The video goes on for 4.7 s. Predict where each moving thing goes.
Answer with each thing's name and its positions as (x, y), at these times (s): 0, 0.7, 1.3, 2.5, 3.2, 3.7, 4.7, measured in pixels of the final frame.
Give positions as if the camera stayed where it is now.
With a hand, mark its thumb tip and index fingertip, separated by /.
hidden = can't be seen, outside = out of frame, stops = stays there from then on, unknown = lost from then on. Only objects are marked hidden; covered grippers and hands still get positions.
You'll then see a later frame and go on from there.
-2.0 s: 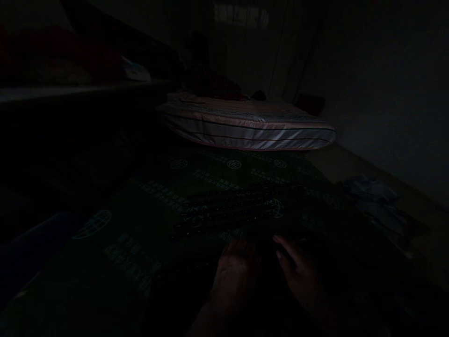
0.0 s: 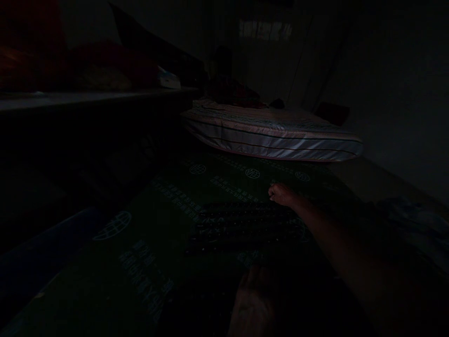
small black keycap: (271, 198) (318, 279) (318, 285) (316, 278) (316, 286) (314, 285) (300, 272)
left hand: (285, 295)/(281, 274) (285, 290)/(281, 284) (289, 283)/(286, 266) (289, 281)/(284, 265) (287, 285)/(286, 271) (287, 288)/(287, 278) (288, 292)/(286, 283)
right hand: (272, 199)/(271, 199) (320, 286)/(315, 284) (317, 291)/(314, 289) (315, 286)/(313, 284) (318, 291)/(314, 289) (316, 289)/(310, 285) (303, 282)/(297, 276)

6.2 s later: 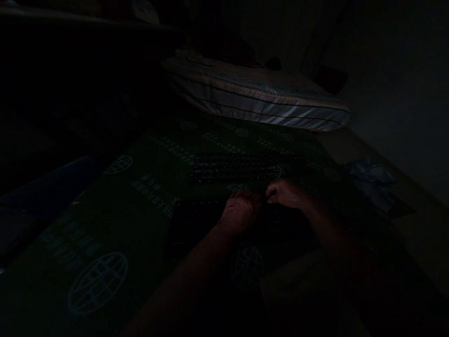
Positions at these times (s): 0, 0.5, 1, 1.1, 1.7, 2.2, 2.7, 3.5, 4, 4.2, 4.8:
left hand: (258, 204)/(257, 203) (258, 205)/(257, 202) (258, 205)/(257, 202) (258, 204)/(257, 202) (258, 204)/(256, 202) (258, 204)/(257, 200) (258, 204)/(258, 198) (256, 203)/(253, 200) (253, 200)/(251, 202) (251, 199)/(250, 200) (253, 204)/(253, 201)
right hand: (270, 202)/(266, 201) (269, 201)/(266, 202) (268, 205)/(262, 199) (268, 206)/(263, 199) (268, 207)/(263, 201) (269, 206)/(263, 200) (293, 192)/(291, 187) (305, 190)/(303, 187) (301, 191)/(299, 189) (299, 191)/(297, 190) (294, 193)/(290, 191)

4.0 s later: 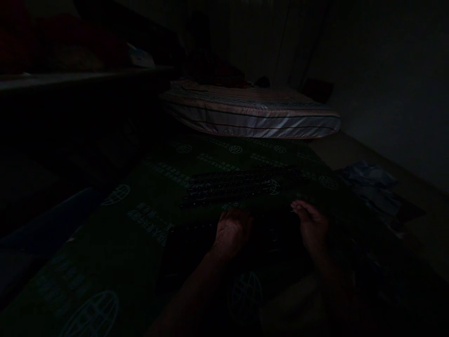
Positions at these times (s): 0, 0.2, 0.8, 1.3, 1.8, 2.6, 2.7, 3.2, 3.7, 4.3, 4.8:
small black keycap: hidden hidden hidden hidden hidden (253, 168) (253, 168) (258, 179) (273, 216) stops
right hand: (297, 205)/(295, 203) (295, 205)/(294, 204) (291, 208)/(287, 206) (284, 208)/(280, 207) (262, 171)/(258, 173) (256, 169)/(253, 170) (255, 169)/(253, 170) (260, 182)/(257, 183) (277, 219)/(273, 222) (275, 218)/(271, 220) (275, 218)/(271, 219)

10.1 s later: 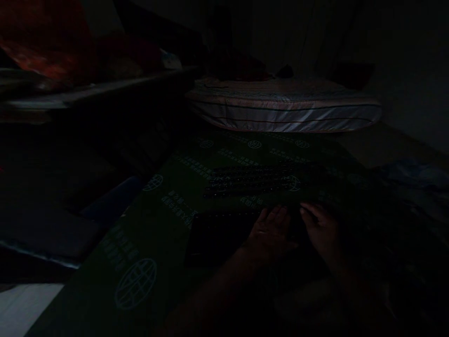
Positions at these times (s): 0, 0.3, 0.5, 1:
left hand: (297, 241)/(289, 216) (301, 250)/(288, 218) (295, 252)/(281, 221) (286, 253)/(273, 225)

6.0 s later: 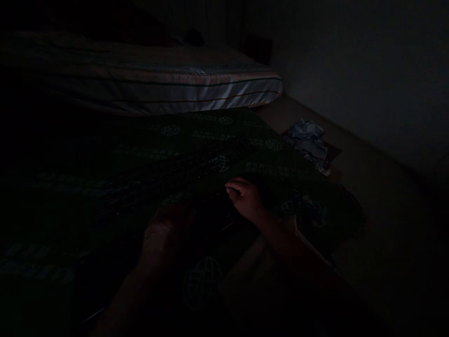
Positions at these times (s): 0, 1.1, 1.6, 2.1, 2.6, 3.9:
right hand: (228, 189)/(222, 190) (242, 179)/(244, 176) (240, 178)/(242, 176) (219, 177)/(214, 178) (206, 145)/(204, 150) (203, 150)/(204, 152)

